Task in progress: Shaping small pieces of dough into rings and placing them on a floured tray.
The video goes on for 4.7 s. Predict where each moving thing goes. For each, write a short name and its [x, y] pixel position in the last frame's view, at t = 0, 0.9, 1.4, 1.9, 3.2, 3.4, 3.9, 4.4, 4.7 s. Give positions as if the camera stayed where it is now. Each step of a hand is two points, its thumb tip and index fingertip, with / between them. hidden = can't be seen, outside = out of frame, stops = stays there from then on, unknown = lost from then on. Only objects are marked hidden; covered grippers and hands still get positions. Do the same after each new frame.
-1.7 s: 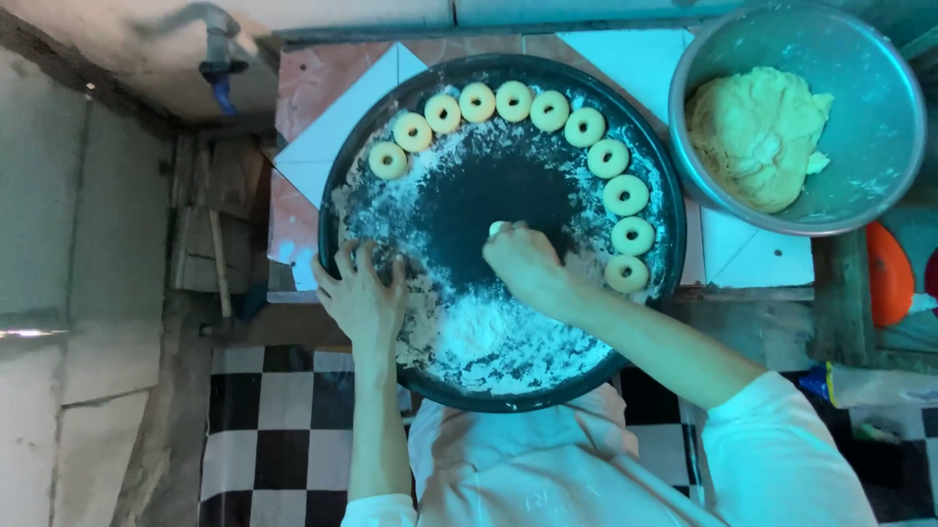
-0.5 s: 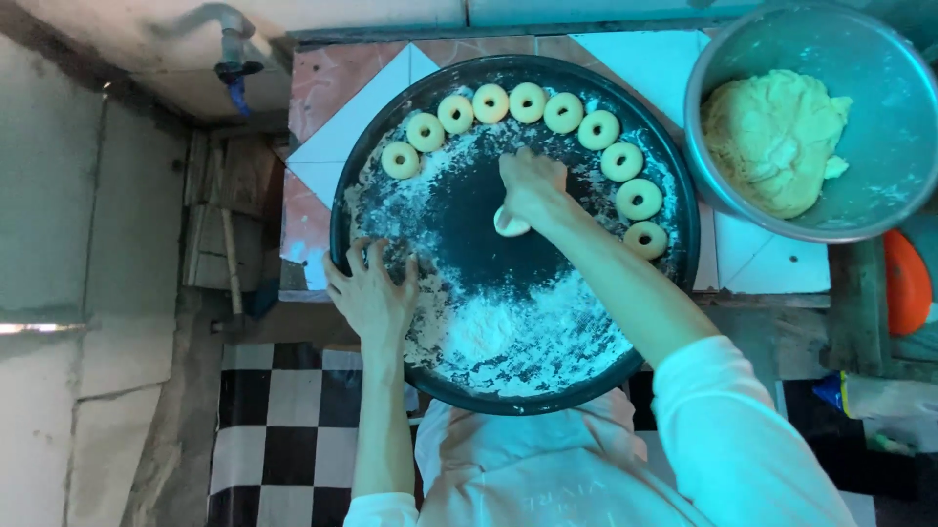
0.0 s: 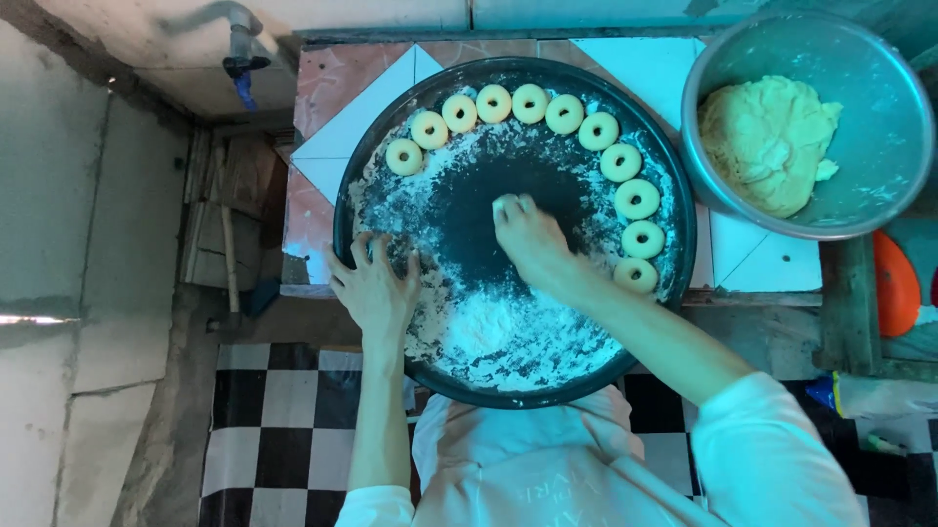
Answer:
right hand: [520, 237]/[504, 222] [507, 233]/[500, 217] [516, 191]/[518, 158] [526, 236]/[514, 219] [507, 186]/[498, 160] [498, 193]/[491, 180] [518, 222]/[509, 184] [502, 203]/[500, 187] [496, 235]/[505, 213]

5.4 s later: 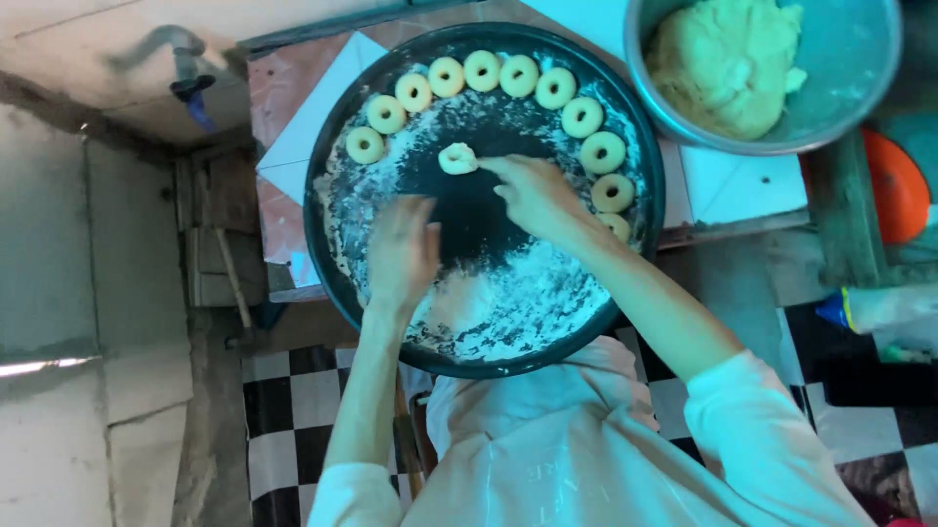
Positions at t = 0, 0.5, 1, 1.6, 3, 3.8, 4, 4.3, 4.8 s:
small piece of dough: [457, 158] [475, 165] [487, 171] [494, 182] [508, 184] [509, 185] [514, 184] [516, 181] [518, 176]
left hand: [437, 217]/[426, 197] [488, 183]/[481, 180] [492, 153]/[483, 150] [478, 166]/[483, 136] [501, 199]/[500, 186] [508, 195]/[500, 196] [506, 175]/[501, 152] [517, 169]/[516, 163] [517, 158]/[505, 142]
right hand: [498, 182]/[491, 165] [640, 185]/[664, 164] [644, 186]/[658, 160] [643, 183]/[657, 159] stops

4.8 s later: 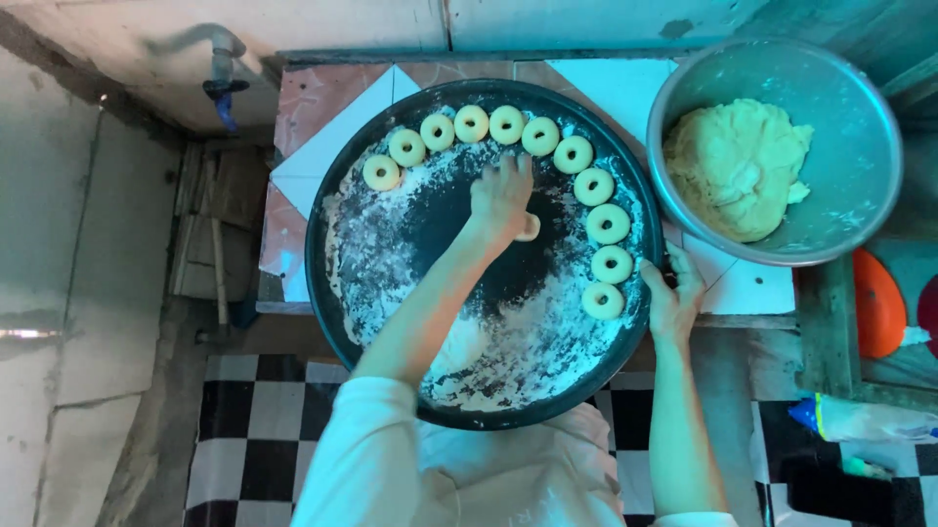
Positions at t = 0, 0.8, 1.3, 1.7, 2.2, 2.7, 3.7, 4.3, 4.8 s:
small piece of dough: [526, 227] [526, 240] [527, 239] [542, 218] [541, 253] [548, 230] [507, 246] [521, 230] [518, 214]
left hand: [528, 210]/[518, 193] [518, 228]/[515, 197] [528, 262]/[524, 236] [541, 201]/[534, 186] [531, 261]/[531, 245] [551, 231]/[548, 225] [509, 253]/[499, 256] [525, 235]/[520, 227] [515, 207]/[507, 183]

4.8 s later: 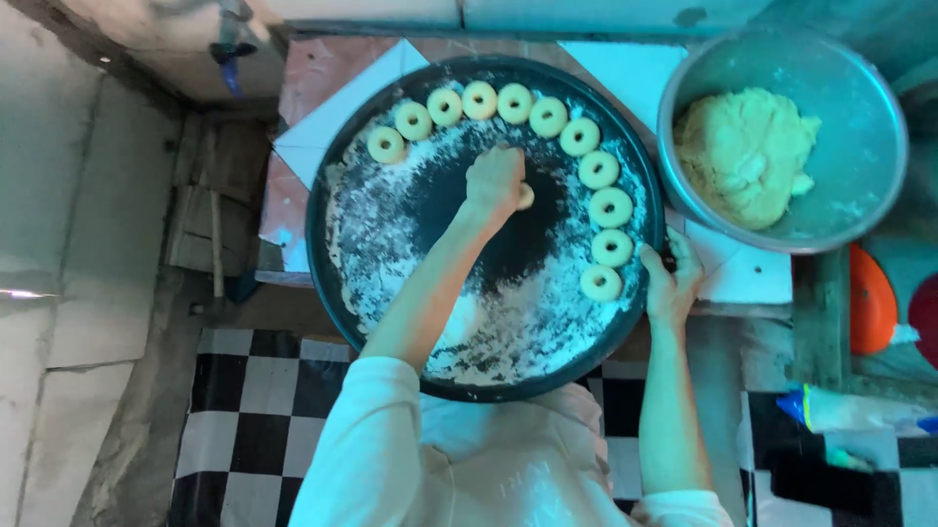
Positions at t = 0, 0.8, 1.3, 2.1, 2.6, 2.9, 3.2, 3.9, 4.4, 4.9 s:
small piece of dough: [522, 196] [476, 278] [492, 253] [544, 317] [535, 248] [525, 223] [537, 243] [481, 259] hidden hidden
left hand: [520, 188]/[513, 164] [465, 283]/[475, 270] [483, 255]/[486, 245] [537, 317]/[543, 312] [543, 257]/[528, 236] [523, 218]/[521, 209] [524, 230]/[532, 229] [463, 185]/[483, 172] [490, 200]/[506, 171] [403, 186]/[450, 187]
right hand: [643, 245]/[661, 226] [642, 239]/[660, 220] [641, 242]/[659, 221] [645, 242]/[661, 221] [646, 245]/[661, 223] [657, 244]/[677, 224] [537, 263]/[564, 209] [493, 232]/[490, 216] [526, 192]/[537, 151] [452, 255]/[444, 217]

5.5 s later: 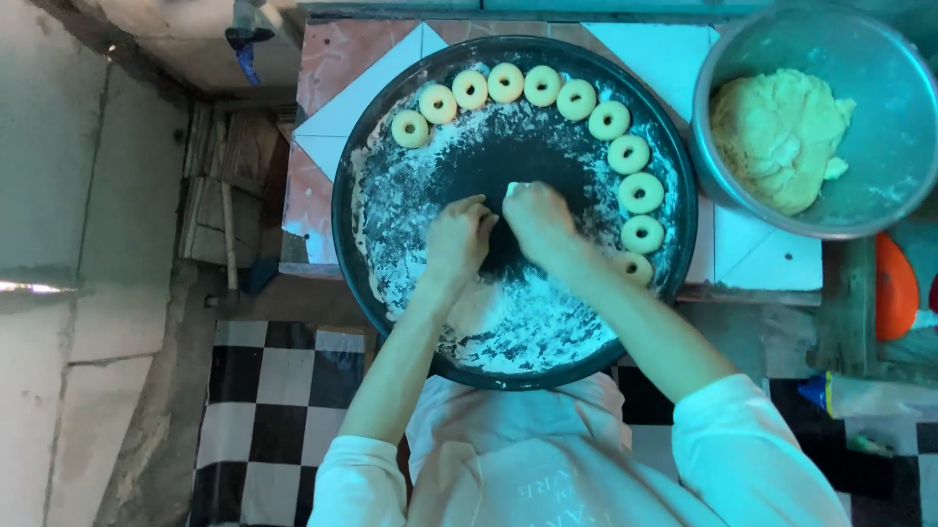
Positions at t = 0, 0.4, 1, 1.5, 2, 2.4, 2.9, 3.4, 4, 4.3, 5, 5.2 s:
small piece of dough: [516, 192] [504, 160] [548, 226] [547, 216] [537, 201] [545, 216] [541, 192] [439, 233] [461, 205] [533, 211] [519, 191] [493, 205]
left hand: [496, 214]/[490, 212] [494, 212]/[485, 213] [498, 209]/[491, 209] [498, 214]/[492, 212] [494, 211]/[489, 211] [496, 213]/[492, 211] [492, 212]/[489, 209] [385, 211]/[342, 184] [387, 208]/[353, 187] [390, 212]/[357, 186] [393, 213]/[368, 195] [393, 211]/[370, 196]
right hand: [514, 212]/[514, 202] [511, 158]/[510, 149] [552, 226]/[555, 172] [554, 227]/[556, 220] [540, 196]/[543, 180] [559, 224]/[558, 215] [549, 201]/[544, 182] [451, 237]/[445, 220] [480, 225]/[471, 215] [543, 218]/[544, 197] [510, 228]/[503, 221] [498, 197]/[479, 156]

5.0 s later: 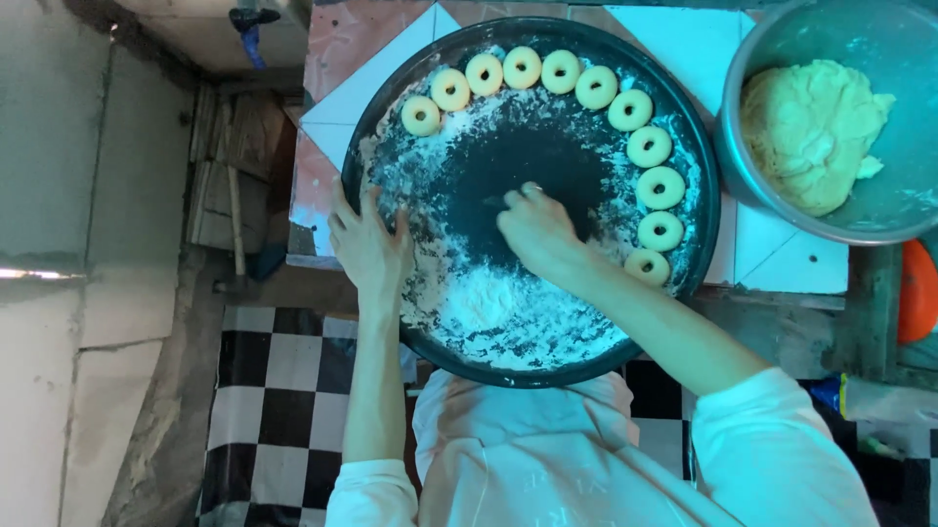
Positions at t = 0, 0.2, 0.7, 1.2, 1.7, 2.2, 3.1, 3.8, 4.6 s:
small piece of dough: [531, 192] [503, 205] [518, 199] [532, 192] [538, 212] [529, 173] [540, 177] [526, 162] [537, 197]
right hand: [519, 230]/[513, 223] [508, 198]/[490, 155] [531, 221]/[521, 205] [531, 194]/[536, 177] [549, 223]/[549, 197] [544, 191]/[537, 180] [557, 216]/[548, 192] [541, 173]/[535, 161] [551, 203]/[541, 185]

